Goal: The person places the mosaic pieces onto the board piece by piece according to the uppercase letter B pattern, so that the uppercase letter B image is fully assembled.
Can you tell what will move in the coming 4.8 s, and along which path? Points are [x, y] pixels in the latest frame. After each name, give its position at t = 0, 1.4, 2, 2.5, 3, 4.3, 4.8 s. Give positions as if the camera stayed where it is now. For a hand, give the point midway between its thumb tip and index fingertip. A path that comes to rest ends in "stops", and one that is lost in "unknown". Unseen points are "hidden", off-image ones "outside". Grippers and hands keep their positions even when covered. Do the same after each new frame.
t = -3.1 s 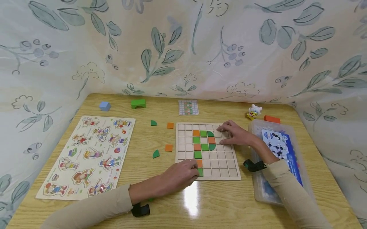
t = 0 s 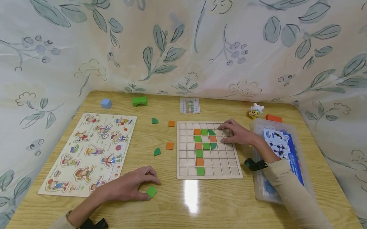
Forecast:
light green square tile: [151, 191] [172, 177] [214, 172] [216, 162] stops
left hand: [157, 193] [177, 181] [217, 174] [220, 163] [219, 163] [155, 154] [160, 153]

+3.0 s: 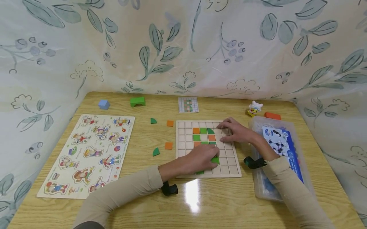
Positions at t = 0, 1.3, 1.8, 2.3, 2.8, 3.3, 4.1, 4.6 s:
dark green quarter-circle tile: [156, 152] [156, 152] [156, 152] [156, 153] [156, 152] [159, 149] [154, 150] [166, 149]
left hand: [218, 162] [154, 154] [159, 153] [161, 154] [162, 154] [164, 153] [162, 154] [172, 151]

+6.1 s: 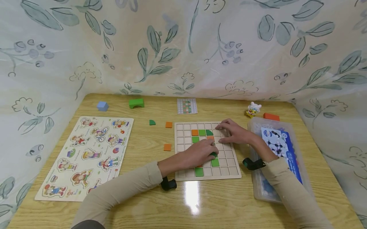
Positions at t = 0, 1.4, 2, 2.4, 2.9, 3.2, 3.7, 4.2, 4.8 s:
dark green quarter-circle tile: [152, 123] [153, 122] [153, 122] [152, 123] [153, 122] [153, 122] [153, 125] [176, 144] [190, 155]
left hand: [218, 158] [153, 123] [154, 124] [154, 124] [154, 123] [155, 123] [156, 127] [180, 147] [193, 158]

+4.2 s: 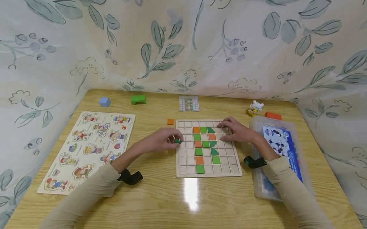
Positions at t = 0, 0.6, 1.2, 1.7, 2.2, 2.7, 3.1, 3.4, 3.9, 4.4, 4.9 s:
dark green quarter-circle tile: [178, 141] [192, 153] [207, 165] [218, 168] stops
left hand: [182, 144] [195, 155] [212, 167] [222, 170] [221, 170] [221, 170] [221, 172] [220, 173] [211, 167] [167, 146] [170, 144]

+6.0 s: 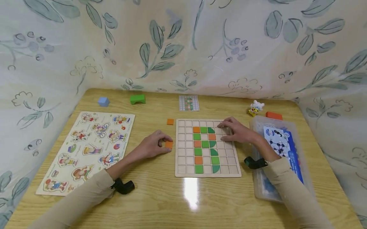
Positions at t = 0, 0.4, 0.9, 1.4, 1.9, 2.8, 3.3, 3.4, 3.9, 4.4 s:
orange square tile: [169, 144] [169, 145] [169, 145] [168, 145] [168, 145] [206, 150] stops
left hand: [173, 147] [173, 147] [173, 147] [173, 147] [173, 147] [210, 154] [210, 154] [211, 154] [211, 154] [177, 127]

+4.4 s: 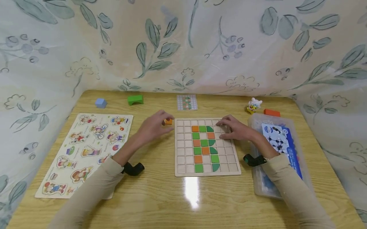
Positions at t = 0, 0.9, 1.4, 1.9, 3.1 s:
orange square tile: [169, 122] [169, 122] [168, 121] [168, 121] [208, 168]
left hand: [176, 126] [170, 120] [171, 121] [171, 122] [210, 171]

